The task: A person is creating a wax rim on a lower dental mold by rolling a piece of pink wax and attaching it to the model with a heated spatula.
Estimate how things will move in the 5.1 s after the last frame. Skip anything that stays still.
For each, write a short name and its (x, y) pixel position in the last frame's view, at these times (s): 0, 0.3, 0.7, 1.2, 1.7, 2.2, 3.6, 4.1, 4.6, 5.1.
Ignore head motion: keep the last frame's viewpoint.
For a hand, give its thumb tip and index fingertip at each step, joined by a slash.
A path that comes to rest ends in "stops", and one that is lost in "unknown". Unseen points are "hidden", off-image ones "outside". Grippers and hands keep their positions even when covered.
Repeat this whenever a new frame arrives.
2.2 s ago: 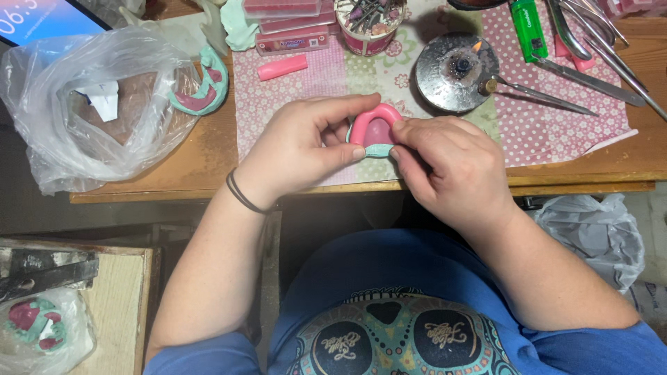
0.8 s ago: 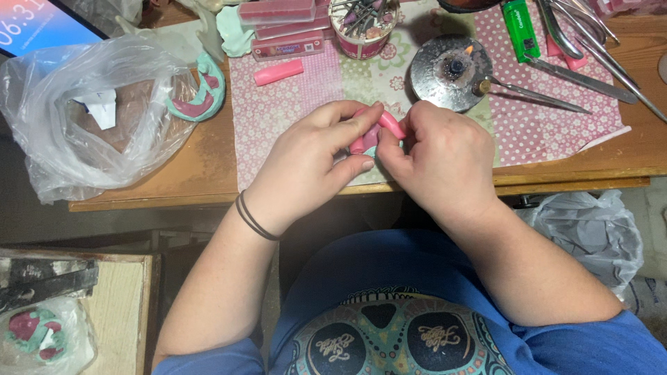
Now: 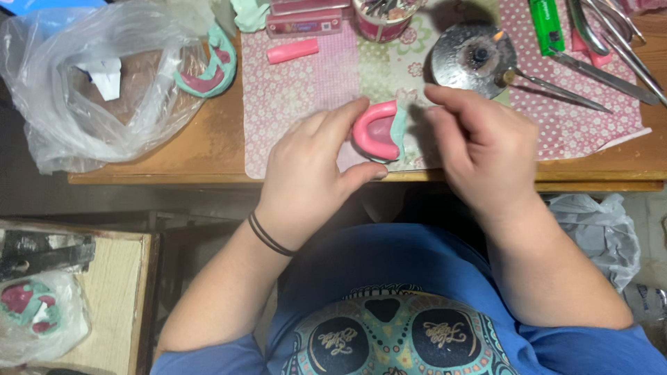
green dental model with pink U-shaped wax rim: (379, 131) (379, 130) (379, 128) (379, 129) (380, 128) (379, 129) (382, 128) (405, 111) (425, 109) (387, 61)
left hand: (385, 170)/(364, 102) (374, 157)/(387, 128) (379, 152)/(385, 131) (380, 156)/(377, 136) (381, 155)/(376, 109) (388, 163)/(377, 97) (390, 170)/(377, 64) (416, 157)/(372, 49) (435, 157)/(418, 77) (408, 113)/(381, 20)
right hand: (430, 111)/(428, 95) (394, 155)/(392, 131) (388, 154)/(383, 132) (382, 156)/(385, 139) (394, 156)/(389, 134) (406, 121)/(405, 85) (400, 157)/(409, 121) (434, 139)/(428, 101) (475, 125)/(470, 80) outside

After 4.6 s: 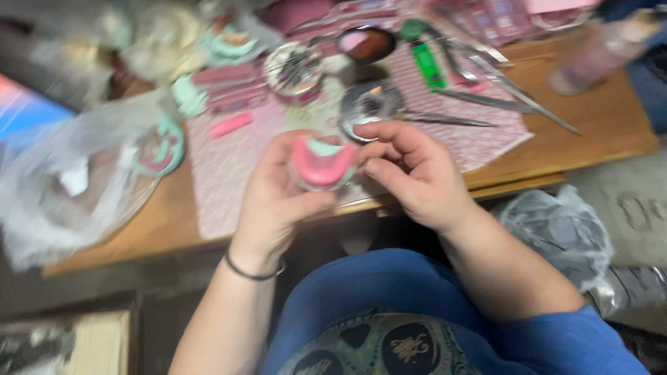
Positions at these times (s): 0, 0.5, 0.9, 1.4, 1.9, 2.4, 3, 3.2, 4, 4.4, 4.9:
green dental model with pink U-shaped wax rim: (322, 162) (287, 132) (255, 126) (253, 127) (255, 130) (258, 130) (246, 132) (234, 130) (240, 130) stops
plastic alcohol torch bottle: (602, 54) (603, 52) (534, 95) (298, 167) (298, 170) (306, 165) (326, 153) (310, 160) (287, 172) (279, 174) (294, 170)
left hand: (336, 198)/(313, 139) (313, 167)/(277, 104) (279, 154)/(239, 117) (261, 158)/(243, 120) (260, 162)/(246, 120) (260, 166)/(248, 117) (252, 166)/(236, 124) (261, 160)/(213, 122) (273, 148)/(209, 127) (275, 149)/(212, 129) (277, 149)/(210, 134)
right hand: (370, 165)/(358, 132) (561, 72)/(605, 40) (499, 112)/(558, 66) (294, 200)/(319, 141) (296, 195)/(321, 144) (304, 191)/(328, 144) (322, 183)/(352, 129) (308, 188)/(337, 131) (293, 193)/(316, 146) (285, 198)/(308, 146) (298, 193)/(320, 142)

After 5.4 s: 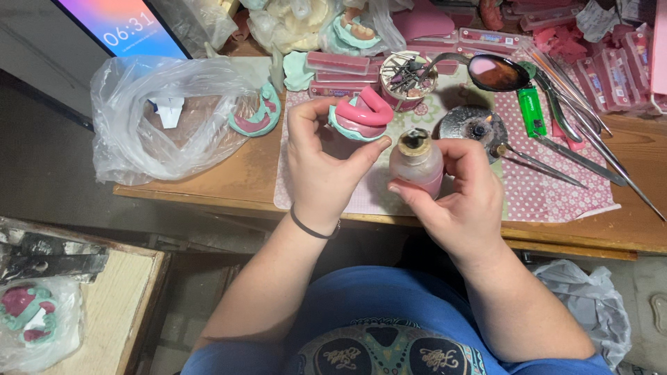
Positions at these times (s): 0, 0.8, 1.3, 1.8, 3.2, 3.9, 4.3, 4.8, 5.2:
green dental model with pink U-shaped wax rim: (361, 115) (346, 109) (339, 112) (258, 118) (291, 139) (317, 144) stops
plastic alcohol torch bottle: (417, 165) (433, 162) outside hidden hidden hidden hidden hidden hidden
left hand: (384, 142)/(330, 106) (370, 138)/(327, 88) (352, 138)/(324, 86) (252, 144)/(249, 96) (288, 165)/(298, 112) (311, 163)/(315, 116) (288, 164)/(315, 157) stops
right hand: (395, 185)/(434, 151) (409, 186)/(455, 144) outside unknown

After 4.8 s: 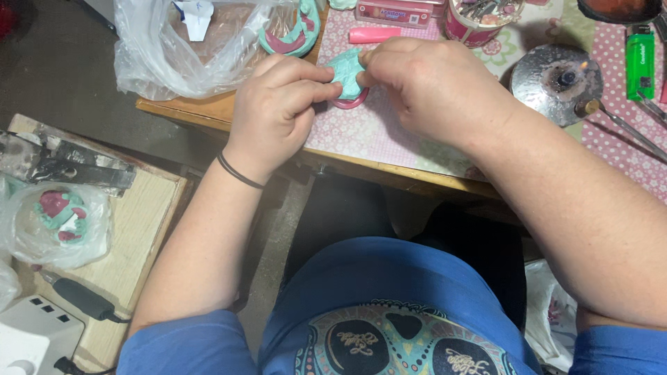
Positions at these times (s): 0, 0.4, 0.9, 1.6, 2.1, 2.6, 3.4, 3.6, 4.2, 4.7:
pink wax roll: (374, 35) (374, 35) (374, 35) (374, 35) (374, 35) (374, 35) (374, 23) (383, 33) (402, 2) outside
left hand: (309, 89)/(339, 91) (309, 88)/(338, 92) (315, 92)/(345, 86) (318, 86)/(346, 87) (314, 90)/(344, 88) (316, 91)/(343, 87) (307, 57)/(298, 41) (308, 65)/(297, 43) (312, 80)/(288, 22) (291, 40)/(281, 35)
right hand: (391, 88)/(372, 84) (390, 91)/(370, 86) (388, 74)/(365, 73) (390, 79)/(368, 75) (391, 80)/(367, 79) (386, 84)/(371, 79) (386, 58)/(378, 34) (389, 60)/(394, 45) (417, 31)/outside (434, 23)/(438, 2)

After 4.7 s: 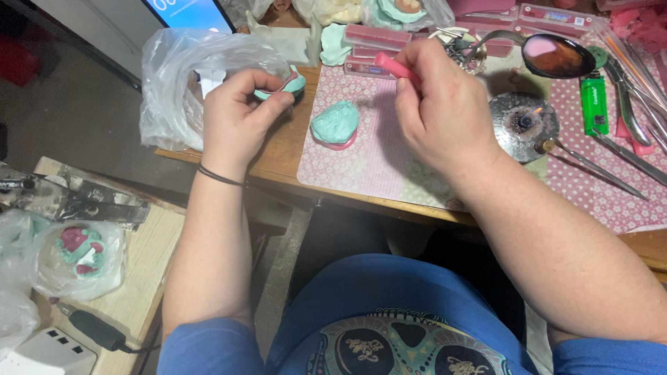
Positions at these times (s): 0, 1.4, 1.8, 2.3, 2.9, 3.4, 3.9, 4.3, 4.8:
green lower dental model with dark pink base plate: (281, 87) (418, 164) (426, 164) hidden hidden (442, 155) stops
pink wax roll: (397, 69) (489, 145) (470, 156) (450, 163) (458, 167) (451, 172) (446, 173) (454, 173) (452, 170)
left hand: (290, 95)/(281, 92) (432, 200)/(425, 170) (421, 177)/(422, 123) (440, 166)/(449, 139) (454, 169)/(451, 153) (451, 181)/(451, 153) (443, 176)/(448, 160) (453, 178)/(451, 162) (455, 179)/(457, 152)
right hand: (407, 83)/(409, 67) (487, 153)/(500, 126) (471, 163)/(479, 142) (447, 170)/(453, 149) (461, 172)/(466, 158) (453, 180)/(461, 163) (450, 184)/(459, 166) (460, 182)/(466, 166) (459, 178)/(462, 155)

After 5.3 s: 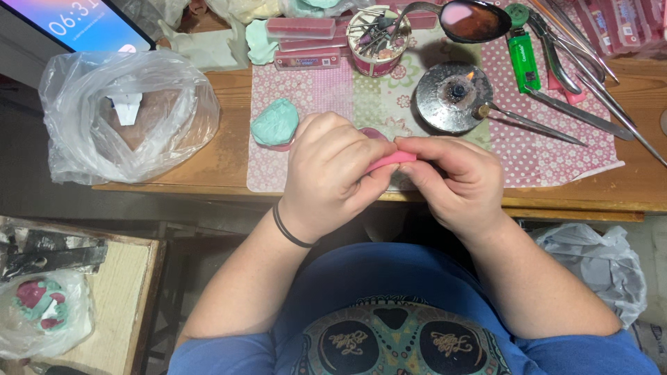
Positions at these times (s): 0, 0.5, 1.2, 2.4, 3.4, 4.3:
green lower dental model with dark pink base plate: (372, 139) (372, 139) (372, 139) (372, 139) (372, 139) (363, 155)
pink wax roll: (391, 159) (387, 147) (389, 149) (392, 149) (387, 148) (384, 131)
left hand: (394, 159)/(391, 150) (380, 161)/(372, 138) (386, 156)/(366, 151) (395, 155)/(386, 134) (377, 155)/(359, 146) (371, 177)/(360, 114)
right hand: (403, 162)/(401, 145) (402, 160)/(404, 132) (404, 157)/(404, 137) (408, 161)/(413, 137) (400, 163)/(410, 149) (394, 139)/(398, 124)

